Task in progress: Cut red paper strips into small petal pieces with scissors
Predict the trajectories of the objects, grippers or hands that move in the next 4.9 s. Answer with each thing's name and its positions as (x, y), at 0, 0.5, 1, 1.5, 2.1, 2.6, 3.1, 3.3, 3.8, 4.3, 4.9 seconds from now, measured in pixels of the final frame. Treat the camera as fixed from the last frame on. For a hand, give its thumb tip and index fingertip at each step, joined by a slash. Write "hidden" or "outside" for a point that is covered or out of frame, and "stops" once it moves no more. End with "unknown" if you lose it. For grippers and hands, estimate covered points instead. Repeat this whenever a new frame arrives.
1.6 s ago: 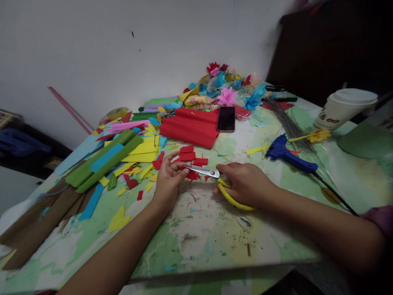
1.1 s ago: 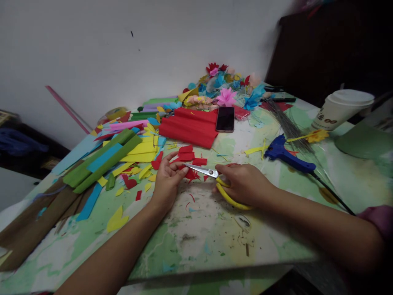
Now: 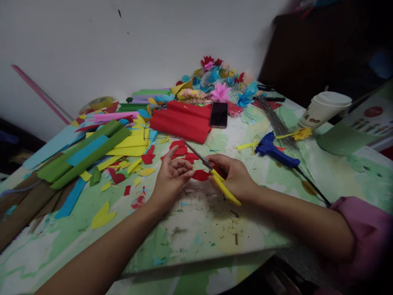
scissors with red and yellow handles: (214, 173) (217, 169) (213, 170) (208, 164) (211, 158) (219, 158) stops
red paper petal: (200, 175) (202, 173) (150, 157) stops
small red paper strip: hidden hidden hidden (169, 155) (161, 154) (204, 174) (201, 174) (199, 174) (197, 173) (200, 174) (201, 175)
left hand: (194, 171)/(179, 146) (193, 170)/(185, 151) (148, 150)/(148, 146) (165, 160)/(165, 160) (167, 154)/(167, 151) (204, 179)/(200, 165) (203, 173)/(197, 168) (203, 173)/(199, 171) (203, 174)/(199, 174) (204, 175)/(206, 178) (206, 179)/(208, 183)
right hand: (207, 180)/(200, 163) (210, 178)/(202, 162) (207, 179)/(205, 161) (215, 171)/(211, 149) (211, 167)/(210, 158) (204, 176)/(212, 182) (206, 173)/(205, 178) (206, 177)/(201, 169) (202, 180)/(201, 182) (204, 172)/(208, 177) (204, 173)/(208, 179)

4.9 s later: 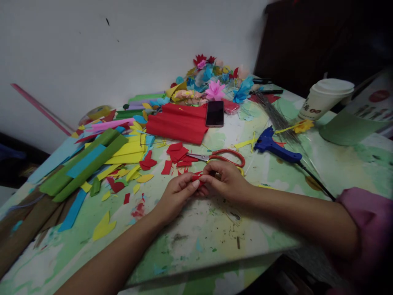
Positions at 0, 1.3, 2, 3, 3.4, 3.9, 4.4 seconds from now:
scissors with red and yellow handles: (216, 157) (216, 157) (216, 157) (216, 157) (216, 157) (208, 162) (204, 164)
small red paper strip: (198, 179) (198, 180) (182, 170) (180, 169) (175, 172) (179, 170) (186, 170)
left hand: (203, 182)/(206, 186) (202, 185)/(200, 199) (185, 175)/(187, 186) (177, 166)/(179, 171) (175, 163)/(176, 170) (178, 166)/(173, 162) (187, 174)/(184, 170)
right hand: (201, 177)/(206, 182) (201, 176)/(213, 188) (189, 176)/(199, 184) (181, 172)/(181, 172) (183, 178)/(177, 182) (204, 164)/(203, 161) (187, 177)/(186, 180)

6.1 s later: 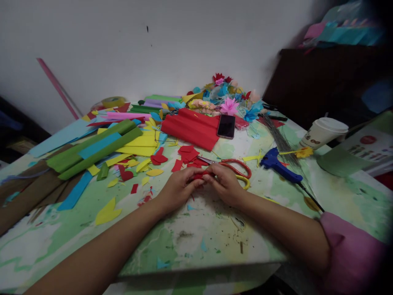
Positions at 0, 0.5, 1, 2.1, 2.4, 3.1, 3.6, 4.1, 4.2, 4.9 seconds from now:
small red paper strip: (200, 175) (202, 174) (205, 175) (203, 178) (197, 170) (198, 177) (202, 178) (198, 177) (197, 177) (189, 171)
left hand: (203, 181)/(207, 172) (203, 181)/(204, 178) (206, 181)/(203, 180) (204, 180)/(202, 166) (199, 170)/(193, 154) (196, 170)/(193, 156) (204, 179)/(197, 159) (203, 177)/(197, 160) (202, 176)/(197, 160) (194, 168)/(187, 155)
right hand: (204, 175)/(206, 181) (206, 174)/(209, 180) (205, 177)/(207, 180) (213, 172)/(221, 186) (216, 166)/(218, 168) (205, 185)/(202, 185) (205, 177)/(208, 185) (202, 178)/(204, 184) (205, 176)/(209, 179) (230, 171)/(228, 154)

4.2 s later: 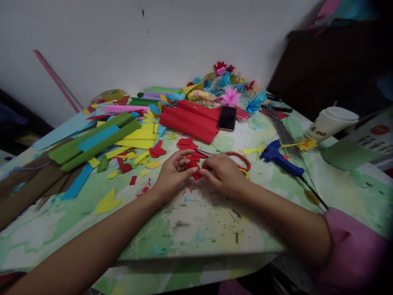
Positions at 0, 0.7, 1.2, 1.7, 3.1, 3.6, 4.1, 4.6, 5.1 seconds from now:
scissors with red and yellow handles: (223, 156) (222, 156) (232, 140) (217, 163) (216, 169) stops
small red paper strip: (194, 169) (186, 163) (186, 160) (185, 158) (183, 159) (181, 157) (182, 158) (182, 159) (182, 162)
left hand: (199, 168)/(194, 152) (191, 160)/(184, 147) (190, 159)/(181, 145) (188, 158)/(180, 145) (188, 159)/(180, 144) (187, 158)/(178, 143) (186, 158)/(177, 143) (187, 158)/(177, 142) (183, 155)/(174, 140)
right hand: (203, 169)/(207, 171) (229, 164)/(228, 146) (230, 151)/(235, 133) (211, 174)/(214, 161) (208, 181)/(211, 168) stops

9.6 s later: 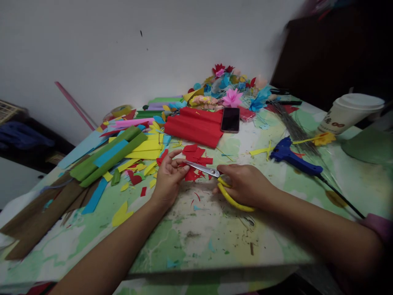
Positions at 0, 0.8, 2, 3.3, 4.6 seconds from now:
scissors with red and yellow handles: (222, 179) (222, 173) (227, 167) (222, 179) (222, 179)
small red paper strip: (186, 166) (190, 169) (192, 171) (186, 169) (186, 167)
left hand: (191, 166)/(181, 151) (194, 169)/(183, 152) (201, 174)/(191, 154) (195, 171)/(187, 152) (193, 168)/(182, 151)
right hand: (214, 188)/(219, 176) (215, 181)/(219, 173) (219, 177)/(221, 165) (215, 190)/(221, 178) (214, 190)/(221, 180)

